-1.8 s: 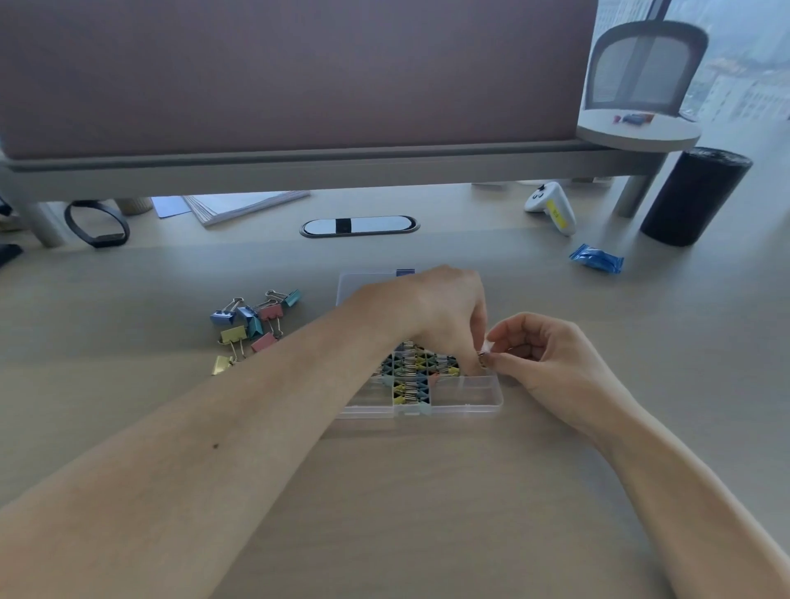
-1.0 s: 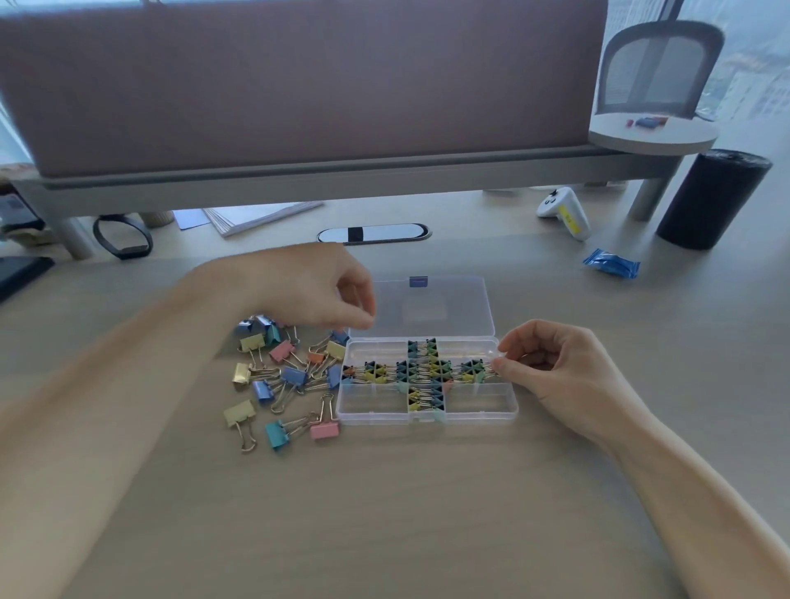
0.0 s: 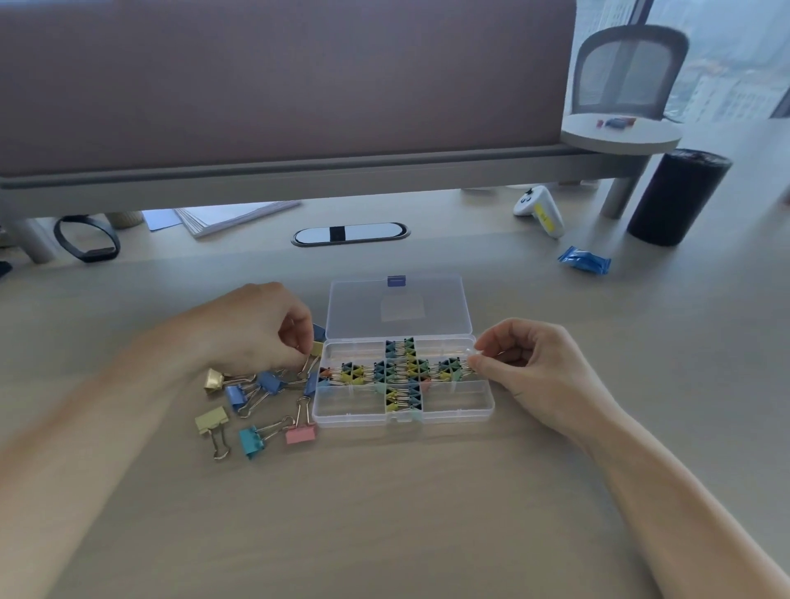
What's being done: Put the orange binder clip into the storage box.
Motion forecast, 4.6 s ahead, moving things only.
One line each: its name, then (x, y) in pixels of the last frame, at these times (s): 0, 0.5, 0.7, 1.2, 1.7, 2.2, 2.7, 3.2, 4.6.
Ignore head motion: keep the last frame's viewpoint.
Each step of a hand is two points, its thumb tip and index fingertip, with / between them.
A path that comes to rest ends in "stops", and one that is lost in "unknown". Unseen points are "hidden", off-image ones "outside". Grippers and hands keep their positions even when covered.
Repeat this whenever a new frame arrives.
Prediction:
orange binder clip: (411, 355) (476, 352) (481, 361) (481, 363) (481, 343) (477, 343) (481, 365) (476, 369) (484, 373)
left hand: (301, 360)/(304, 357) (482, 356)/(485, 355) (483, 366)/(489, 353) (487, 375)/(486, 363) (486, 355)/(480, 343) (489, 357)/(478, 344) (479, 377)/(475, 362) (470, 372)/(474, 365) (467, 372)/(474, 356)
right hand: (468, 359)/(476, 355) (468, 360)/(475, 356) (467, 361)/(474, 357) (479, 358)/(470, 355) (486, 332)/(473, 333) (484, 355)/(476, 350) (490, 364)/(480, 360) (494, 370)/(480, 365) (492, 353)/(471, 352)

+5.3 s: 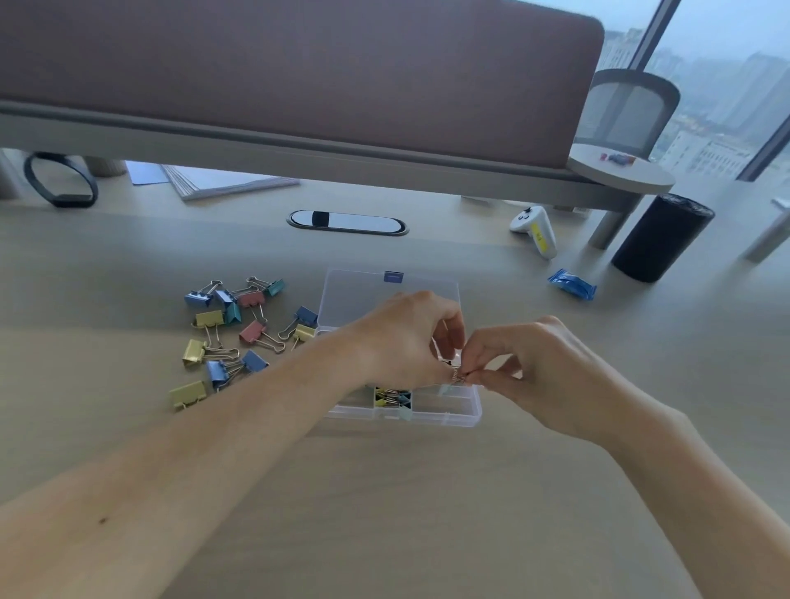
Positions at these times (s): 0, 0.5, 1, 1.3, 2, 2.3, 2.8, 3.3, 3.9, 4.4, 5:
left hand: (470, 377)/(465, 349) (461, 375)/(464, 370) (455, 372)/(463, 374) (463, 376)/(464, 376) (466, 373)/(461, 374) (472, 375)/(460, 375) (461, 378)/(456, 372) (468, 376)/(461, 372) stops
right hand: (473, 373)/(465, 373) (472, 373)/(458, 382) (476, 371)/(464, 381) (475, 374)/(465, 380) (470, 377)/(456, 384) (473, 373)/(460, 381) (479, 369)/(489, 357) (467, 364)/(479, 356) (468, 366)/(470, 363) (474, 378)/(472, 378) (476, 371)/(470, 376)

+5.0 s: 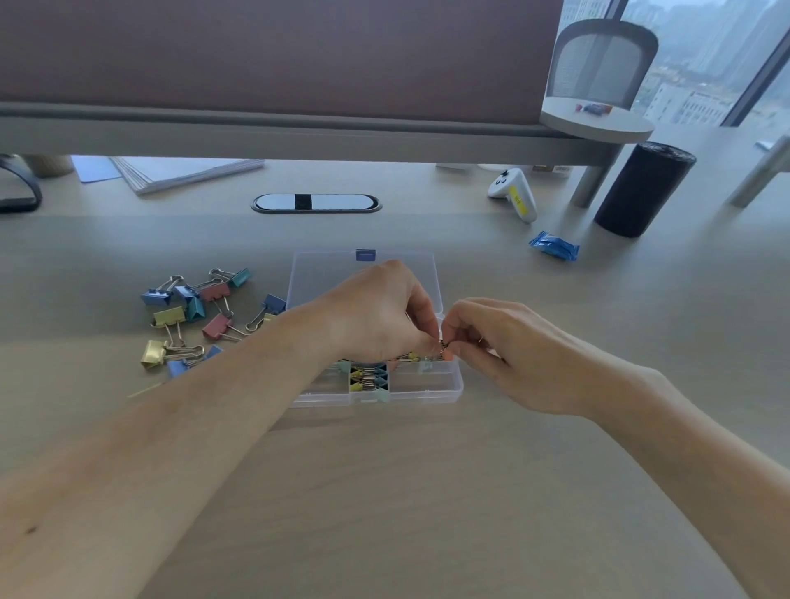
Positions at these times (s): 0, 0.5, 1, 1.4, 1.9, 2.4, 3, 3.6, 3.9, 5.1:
left hand: (455, 349)/(441, 346) (446, 341)/(443, 346) (442, 349)/(438, 346) (441, 350)/(439, 348) (429, 373)/(444, 354) (421, 379)/(437, 345) (406, 377)/(428, 354) (410, 381)/(429, 356) (395, 363)/(426, 337) (328, 403)/(334, 352)
right hand: (455, 344)/(449, 350) (463, 348)/(454, 355) (449, 351)/(453, 349) (443, 350)/(454, 344) (447, 339)/(453, 345) (443, 376)/(434, 324) (437, 395)/(434, 326) (450, 395)/(436, 335) (453, 390)/(438, 331) (417, 408)/(420, 322)

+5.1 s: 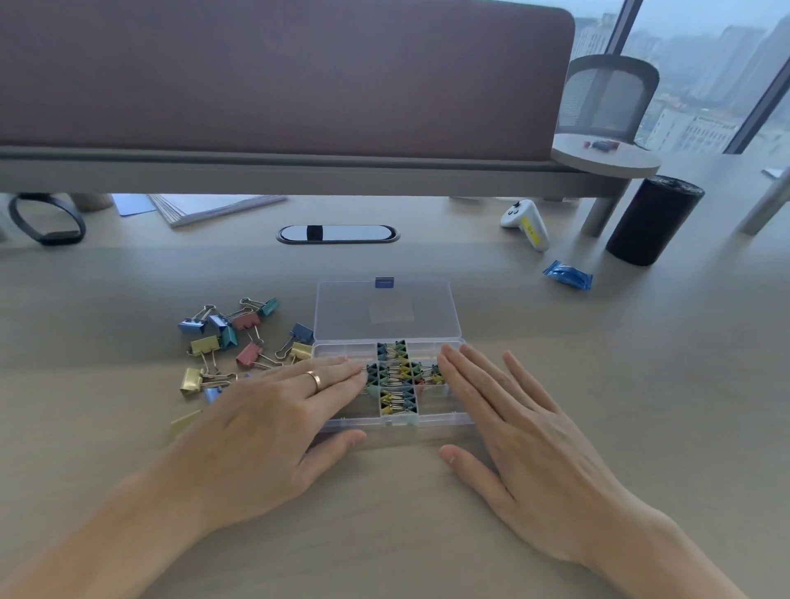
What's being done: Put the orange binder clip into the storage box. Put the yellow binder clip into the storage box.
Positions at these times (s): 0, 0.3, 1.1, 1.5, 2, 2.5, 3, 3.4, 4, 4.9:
dark blue binder clip: (302, 333) (302, 333) (302, 333) (302, 333) (296, 329) (342, 303) (369, 343) (367, 350) hidden hidden
left hand: (359, 432)/(361, 381) (356, 423)/(367, 381) (258, 346)/(282, 324) (286, 321)/(295, 313) (298, 324)/(313, 319) (352, 313)/(351, 295) (378, 351)/(384, 329) (341, 350)/(355, 358) (331, 336)/(349, 339) (235, 287)/(247, 285)
right hand: (444, 438)/(445, 353) (438, 435)/(430, 358) (368, 461)/(364, 362) (364, 357)/(363, 317) (393, 370)/(392, 337) (396, 369)/(395, 342) (393, 374)/(396, 338) (389, 376)/(395, 340) (367, 386)/(357, 339) (346, 404)/(356, 342)

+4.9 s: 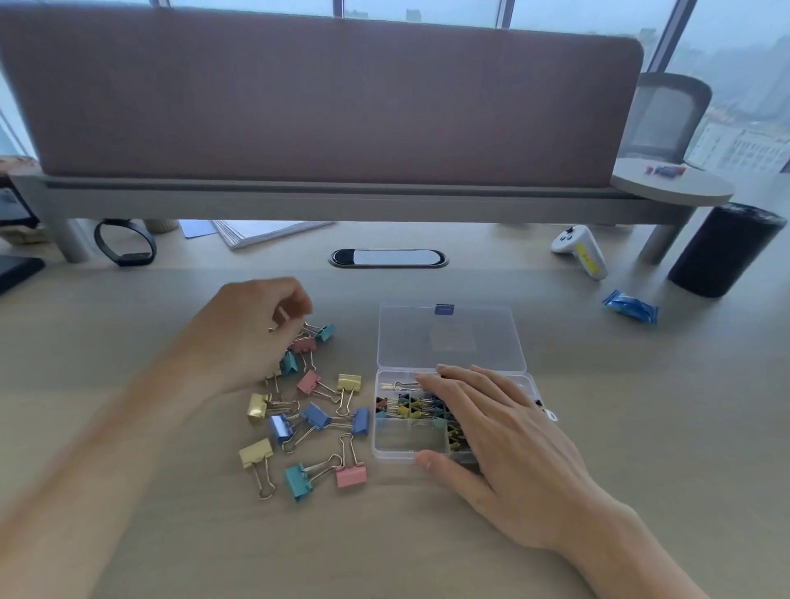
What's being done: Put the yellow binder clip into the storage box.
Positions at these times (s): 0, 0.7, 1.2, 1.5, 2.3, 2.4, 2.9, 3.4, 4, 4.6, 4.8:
yellow binder clip: (349, 383) (349, 383) (344, 377) (342, 381) (366, 386) (370, 386) (386, 389) stops
pink binder clip: (351, 477) (351, 477) (351, 477) (351, 477) (351, 477) (351, 477) (351, 477) (351, 477) (347, 458) (343, 440) (351, 431)
teal binder clip: (298, 482) (298, 482) (298, 482) (298, 482) (298, 482) (298, 482) (298, 482) (298, 482) (298, 482) (298, 483) (304, 463)
blue binder clip: (280, 429) (280, 429) (280, 429) (280, 429) (280, 429) (280, 429) (280, 429) (280, 429) (288, 428) (296, 427) (298, 427)
left hand: (301, 316)/(312, 315) (339, 379)/(367, 363) (345, 374)/(361, 369) (331, 377)/(362, 373) (388, 384)/(402, 377) (389, 384)/(403, 378) (388, 374)/(402, 374) (300, 338)/(339, 345) (390, 506)/(369, 420) (302, 499)/(301, 400) (296, 497)/(305, 403)
right hand: (415, 443)/(420, 376) (416, 450)/(415, 376) (415, 447)/(418, 376) (416, 449)/(415, 373) (415, 452)/(421, 394) (415, 452)/(421, 395) (415, 450)/(421, 390) (419, 445)/(417, 387) (423, 441)/(422, 383) stops

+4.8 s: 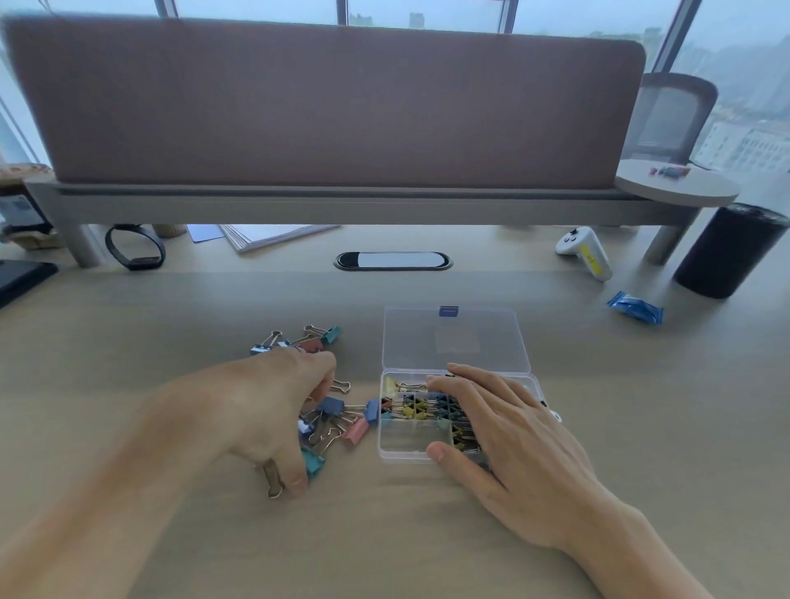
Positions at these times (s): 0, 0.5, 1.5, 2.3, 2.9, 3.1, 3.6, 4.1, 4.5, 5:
teal binder clip: (295, 359) (295, 359) (295, 359) (309, 353) (355, 297) (418, 360) (433, 385) stops
blue binder clip: (284, 347) (284, 347) (284, 347) (284, 347) (284, 347) (284, 347) (284, 347) (284, 347) (283, 347) (276, 322)
pink binder clip: (357, 431) (368, 412) stops
teal binder clip: (311, 463) (322, 444) stops
blue binder clip: (372, 411) (374, 391) stops
blue binder clip: (305, 427) (310, 421) (314, 412) stops
left hand: (303, 496)/(311, 404) (279, 474)/(290, 407) (274, 333)/(289, 315) (317, 360)/(309, 346) (349, 299)/(358, 278) (420, 370)/(417, 338) (410, 373)/(420, 347) (395, 369)/(419, 358) (290, 352)/(290, 325) (278, 325)/(283, 310)
right hand: (428, 440)/(425, 380) (434, 436)/(427, 380) (433, 430)/(430, 385) (446, 426)/(441, 358) (443, 421)/(437, 363) (440, 424)/(437, 364) (442, 422)/(434, 374) stops

